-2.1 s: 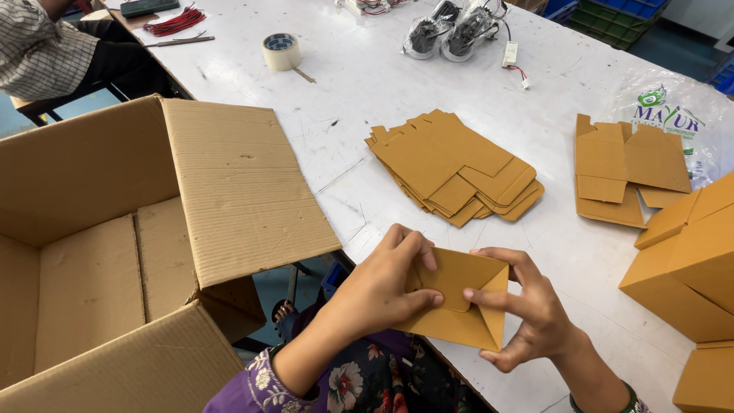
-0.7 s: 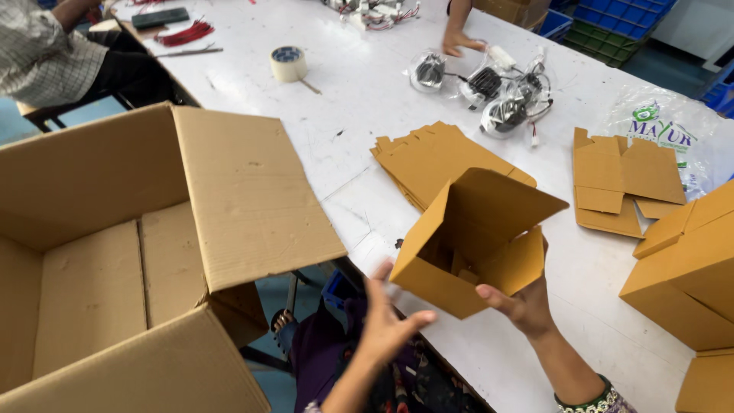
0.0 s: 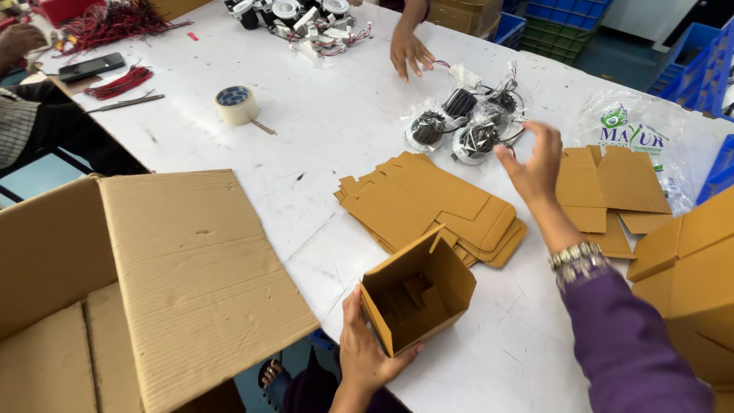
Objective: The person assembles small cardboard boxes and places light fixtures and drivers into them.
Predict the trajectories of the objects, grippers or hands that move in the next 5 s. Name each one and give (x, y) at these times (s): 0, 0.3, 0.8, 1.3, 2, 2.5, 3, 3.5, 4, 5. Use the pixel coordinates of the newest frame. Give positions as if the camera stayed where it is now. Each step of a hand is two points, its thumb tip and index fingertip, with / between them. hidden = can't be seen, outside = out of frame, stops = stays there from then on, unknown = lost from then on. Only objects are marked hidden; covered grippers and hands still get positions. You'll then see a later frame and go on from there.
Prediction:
small brown cardboard box: (415, 296) (414, 296) (406, 283) (417, 301) (431, 291) (435, 303) (434, 302) (440, 304) (436, 343) (430, 324)
plastic-wrapped light fixture: (477, 139) (470, 147) (591, 169) (452, 337) (414, 337) outside stops
white LED driver with wires: (491, 126) (491, 126) (518, 159) (517, 217) (517, 277) (517, 277) (507, 263) (564, 235) (520, 329) (413, 312)
left hand: (421, 344)/(356, 287) (418, 342)/(353, 288) (414, 331)/(344, 275) (439, 356)/(373, 287) (438, 354)/(377, 286) (433, 362)/(377, 287) (437, 364)/(381, 287) (434, 368)/(382, 290) outside/(402, 350) outside/(445, 375)
right hand: (495, 152)/(524, 125) (461, 170)/(478, 131) (624, 163)/(598, 157) (455, 308)/(468, 257) (431, 333)/(421, 278) (533, 304)/(523, 286) (493, 257)/(501, 253) (554, 243)/(596, 228) (493, 317)/(525, 289) (453, 329)/(444, 323)

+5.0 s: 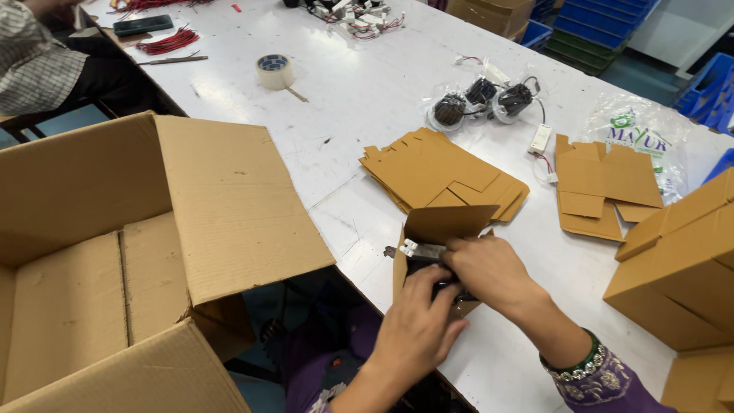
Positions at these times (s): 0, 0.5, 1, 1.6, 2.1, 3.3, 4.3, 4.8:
small brown cardboard box: (442, 258) (451, 256) (452, 253) (454, 243) (451, 254) (454, 252) (441, 257) (445, 266)
white LED driver with wires: (428, 250) (448, 242) (448, 242) (448, 242) (448, 242) (448, 242) hidden hidden
left hand: (460, 324)/(454, 287) (415, 263)/(422, 243) (422, 271)/(422, 266) (436, 290)/(423, 289) (399, 238)/(397, 215) (491, 351)/(467, 282) (414, 316)/(415, 295) (430, 258)/(427, 233)
right hand: (460, 268)/(453, 263) (463, 326)/(445, 295) (461, 295)/(447, 281) (459, 289)/(451, 277) (462, 287)/(444, 280) (513, 246)/(479, 226) (450, 266)/(460, 235) (456, 269)/(465, 234)

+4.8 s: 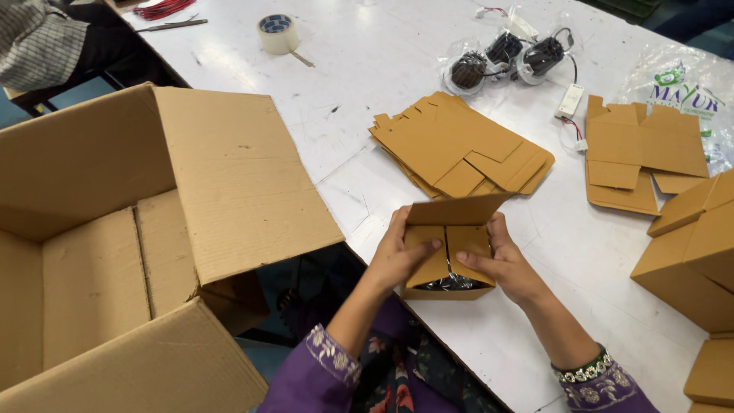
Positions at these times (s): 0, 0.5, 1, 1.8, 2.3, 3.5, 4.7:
small brown cardboard box: (450, 250) (451, 257) (443, 253) (440, 248) (432, 240) (681, 302) (679, 319)
small brown cardboard box: (459, 141) (459, 141) (459, 141) (459, 141) (459, 141) (459, 141) (465, 171)
left hand: (433, 242)/(430, 217) (431, 301)/(421, 256) (432, 284)/(427, 251) (448, 311)/(408, 230) (417, 281)/(427, 255) (625, 315)/(665, 268) (420, 175)/(405, 154)
right hand: (461, 254)/(471, 217) (482, 294)/(474, 253) (463, 278)/(467, 260) (454, 284)/(450, 265) (449, 279)/(445, 262) (451, 393)/(445, 384) (474, 393)/(470, 389)

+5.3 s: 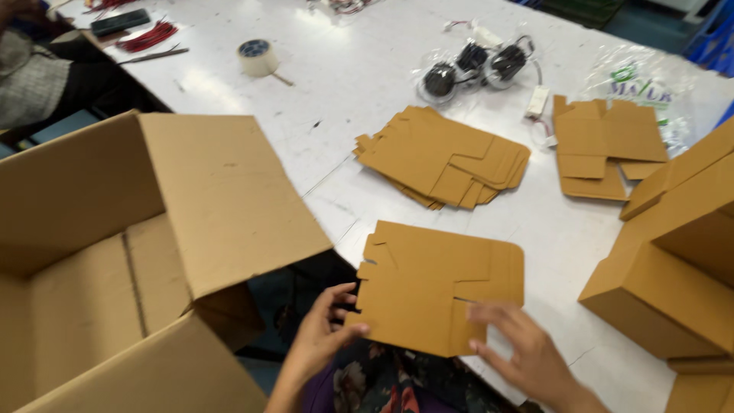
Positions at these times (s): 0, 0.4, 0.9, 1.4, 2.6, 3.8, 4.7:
small brown cardboard box: (436, 287) (420, 296) (442, 273) (447, 259) (435, 283) (432, 281) (446, 270)
left hand: (364, 327)/(356, 289) (365, 344)/(355, 316) (381, 319)/(362, 295) (388, 293)/(373, 267) (396, 327)/(397, 312) (403, 297)/(407, 274) (421, 267)/(418, 231)
right hand: (480, 348)/(477, 323) (433, 306)/(436, 230) (450, 279)/(460, 217) (461, 267)/(460, 216) (448, 347)/(420, 251) (433, 324)/(489, 256) (457, 326)/(465, 266)

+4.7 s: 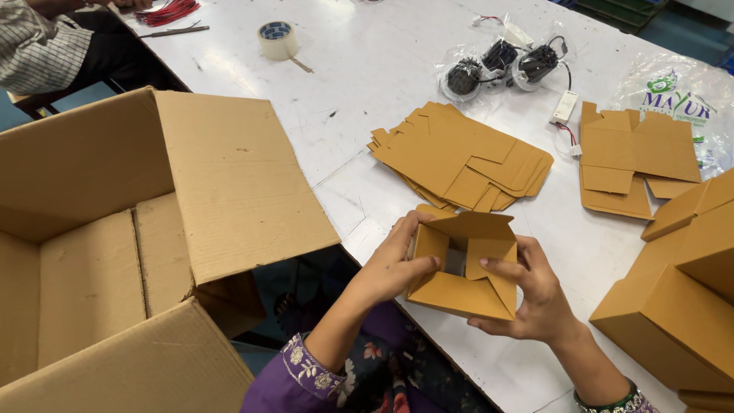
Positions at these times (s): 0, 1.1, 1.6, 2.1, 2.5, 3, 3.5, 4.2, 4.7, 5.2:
small brown cardboard box: (464, 266) (453, 284) (454, 288) (452, 287) (366, 203) (448, 234) (437, 220) (434, 226) (434, 218) (429, 213)
plastic-wrapped light fixture: (462, 78) (462, 78) (462, 78) (462, 78) (462, 78) (462, 78) (462, 78) (459, 83) (479, 85) (575, 23)
left hand: (436, 260)/(436, 223) (449, 301)/(434, 257) (447, 299)/(436, 258) (443, 349)/(441, 253) (339, 264)/(345, 237) (430, 299)/(374, 224) (441, 277)/(391, 211) (429, 260)/(387, 220) (438, 272)/(388, 214) (437, 267)/(385, 208)
right hand: (470, 322)/(483, 262) (463, 294)/(465, 260) (458, 300)/(461, 262) (469, 274)/(464, 256) (510, 264)/(503, 218) (455, 297)/(491, 218) (497, 154)/(520, 123) (458, 101)/(468, 65) (504, 73)/(494, 73) outside

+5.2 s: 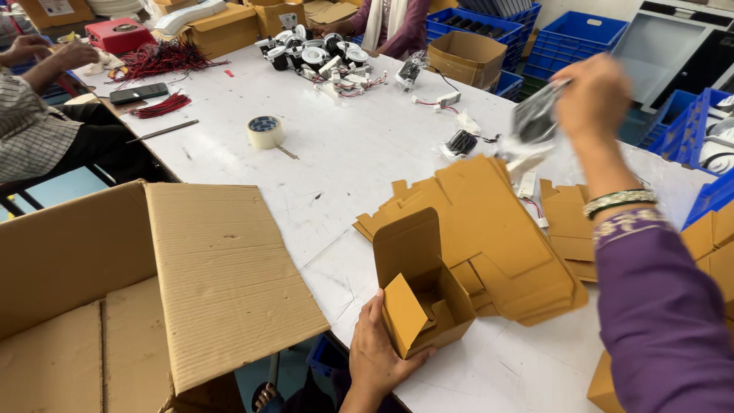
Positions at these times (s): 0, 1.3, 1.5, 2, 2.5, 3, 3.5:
small brown cardboard box: (421, 293) (422, 291) (422, 291) (423, 289) (431, 314) (415, 295) (437, 297)
plastic-wrapped light fixture: (534, 124) (483, 258) (481, 259) (483, 231) (585, 223) (446, 309) (439, 309)
left hand: (432, 351)/(377, 290) (435, 350)/(381, 291) (434, 352)/(380, 291) (429, 356)/(369, 289) (434, 362)/(408, 286) (445, 346)/(396, 294) (454, 348)/(402, 298)
right hand: (577, 82)/(560, 83) (480, 283)/(481, 202) (488, 286)/(497, 212) (507, 236)/(509, 222) (591, 262)/(574, 238) (478, 325)/(461, 266) (483, 315)/(459, 260)

